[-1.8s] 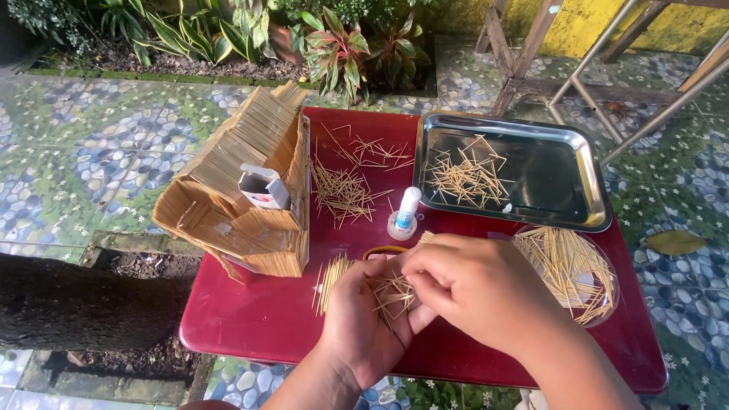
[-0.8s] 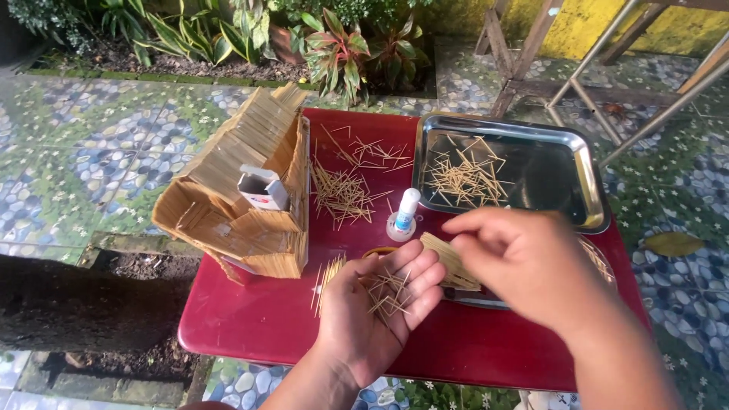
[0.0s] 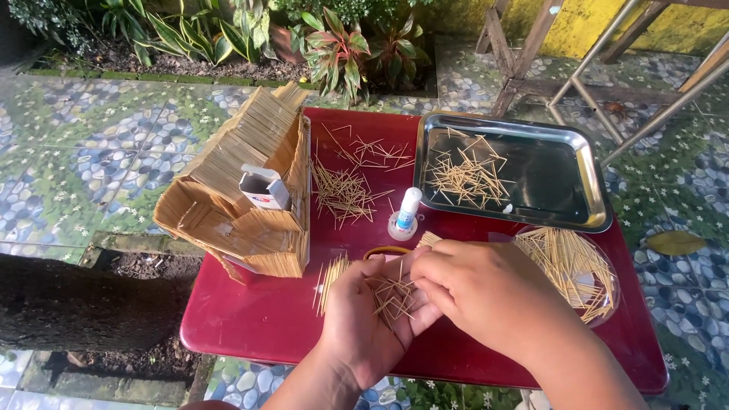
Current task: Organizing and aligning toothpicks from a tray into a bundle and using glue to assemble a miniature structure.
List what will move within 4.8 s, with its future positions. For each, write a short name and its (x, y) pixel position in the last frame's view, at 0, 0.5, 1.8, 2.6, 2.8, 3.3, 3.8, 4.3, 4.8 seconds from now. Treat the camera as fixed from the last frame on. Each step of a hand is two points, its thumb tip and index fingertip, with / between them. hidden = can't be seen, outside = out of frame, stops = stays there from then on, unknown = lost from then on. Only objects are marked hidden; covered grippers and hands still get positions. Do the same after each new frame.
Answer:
V-shaped bent toothpick: hidden hidden hidden (385, 278) (454, 207) (533, 185) (543, 183) stops
single toothpick: (401, 270) (514, 168) hidden hidden hidden hidden hidden hidden hidden
left hand: (387, 261)/(417, 255) (384, 257)/(425, 247) (374, 257)/(412, 243) (370, 255)/(406, 239) (373, 254)/(409, 240) (373, 256)/(409, 241) (374, 254)/(410, 243) stops
right hand: (423, 283)/(426, 286) (515, 192)/(510, 190) (414, 303)/(420, 318) (424, 290)/(425, 299) (495, 212)/(496, 209) (514, 214)/(509, 209) (428, 275)/(415, 271) (418, 303)/(407, 306) (419, 302)/(418, 310)

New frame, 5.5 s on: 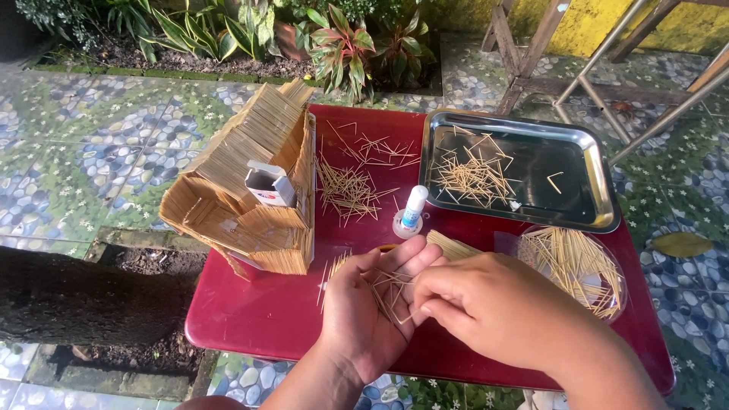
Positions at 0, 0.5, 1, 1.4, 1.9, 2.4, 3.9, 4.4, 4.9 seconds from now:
bent toothpick: (398, 310) (533, 158) hidden hidden hidden hidden hidden hidden hidden
right hand: (427, 306)/(434, 320) (557, 176)/(551, 180) (470, 248)/(452, 245) (416, 309)/(398, 293) (415, 303)/(423, 313) (428, 297)/(418, 289) (456, 252)/(444, 248) (432, 282)/(432, 295) (485, 226)/(479, 225)

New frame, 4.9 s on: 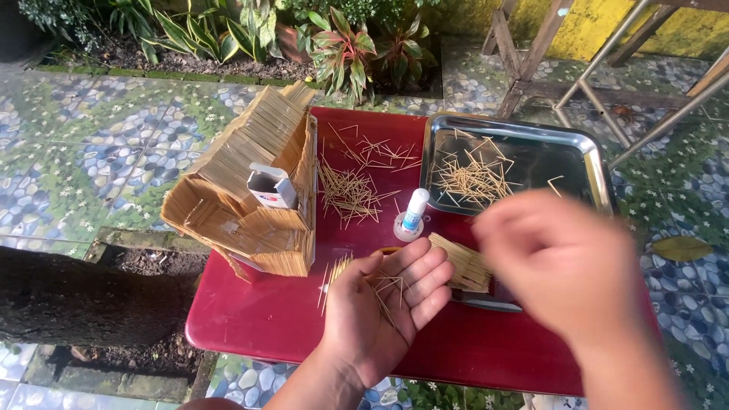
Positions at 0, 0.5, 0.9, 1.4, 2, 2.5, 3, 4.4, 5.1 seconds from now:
bent toothpick: hidden hidden hidden hidden hidden (395, 292) (544, 149) hidden hidden
single toothpick: hidden hidden hidden hidden hidden hidden hidden (389, 281) (452, 220)
left hand: (384, 254)/(428, 245) (389, 255)/(430, 244) (387, 256)/(427, 244) (378, 256)/(420, 242) (383, 262)/(428, 245) (381, 258)/(431, 244) (378, 254)/(426, 243) (371, 254)/(418, 240) (369, 251)/(417, 237)
right hand: (487, 229)/(481, 228) (508, 227)/(498, 226) (426, 295)/(409, 276) (395, 301)/(414, 315) (406, 294)/(402, 276) (415, 295)/(407, 290) (532, 164)/(539, 152) (403, 304)/(414, 319) (451, 253)/(444, 257)

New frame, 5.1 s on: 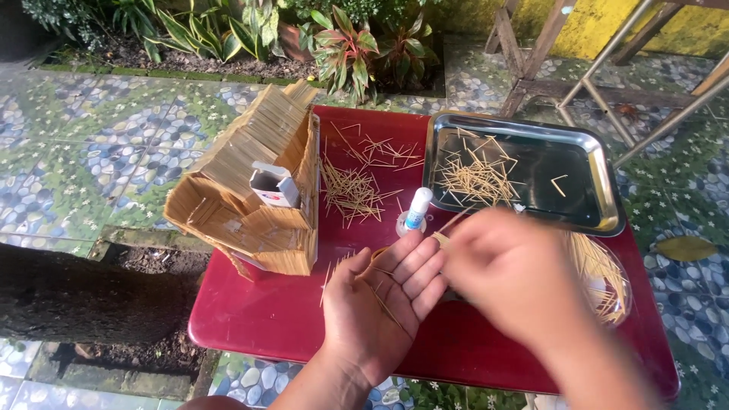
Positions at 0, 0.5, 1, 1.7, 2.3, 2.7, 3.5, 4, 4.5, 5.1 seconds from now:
bent toothpick: hidden hidden hidden (385, 303) (551, 149) hidden hidden hidden hidden hidden
right hand: (454, 252)/(447, 256) (515, 231)/(508, 227) (400, 321)/(403, 315) (396, 316)/(419, 336) (553, 161)/(558, 169) (464, 250)/(450, 241) (425, 258)/(427, 258) (515, 225)/(510, 214) (390, 311)/(402, 323) (577, 178)/(573, 167)

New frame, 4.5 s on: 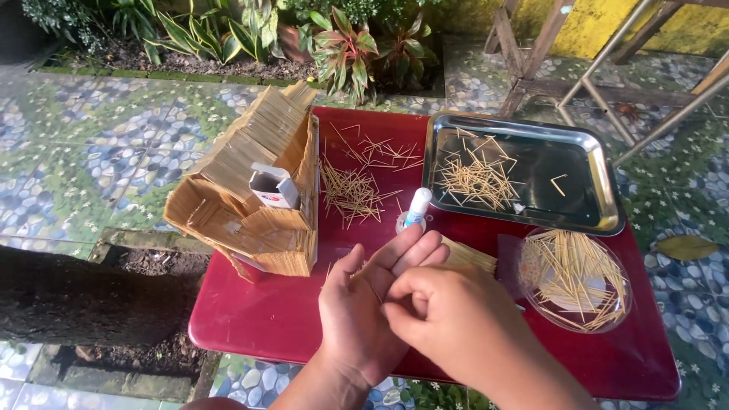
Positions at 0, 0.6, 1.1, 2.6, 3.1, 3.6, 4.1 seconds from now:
large tangled bunch of bent toothpicks: (351, 192) (351, 192) (351, 192) (363, 184) (365, 182) (365, 179) (363, 176)
left hand: (364, 248)/(422, 231) (369, 253)/(418, 235) (389, 259)/(420, 246) (356, 202)/(351, 162) (348, 194)/(342, 181) (342, 184)/(340, 175) (345, 184)/(341, 170)
right hand: (391, 311)/(403, 323) (577, 177)/(573, 166) (519, 209)/(509, 203) (568, 194)/(545, 198) (564, 197)/(544, 197) (557, 199)/(539, 204) (554, 199)/(538, 206)

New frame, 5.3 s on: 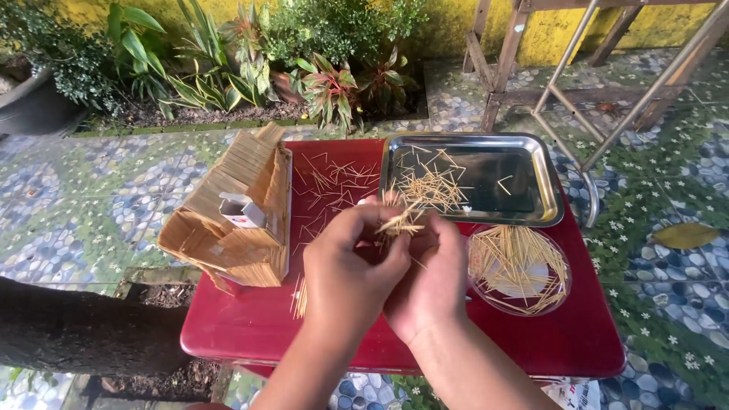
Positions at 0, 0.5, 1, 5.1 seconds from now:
large tangled bunch of bent toothpicks: (401, 221) (407, 240) (413, 238) (357, 277)
left hand: (401, 240)/(395, 215) (405, 250)/(402, 230) (371, 244)/(390, 227) (369, 354)/(372, 336)
right hand: (425, 212)/(385, 197) (422, 208)/(395, 192) (429, 214)/(414, 189) (289, 294)/(283, 285)

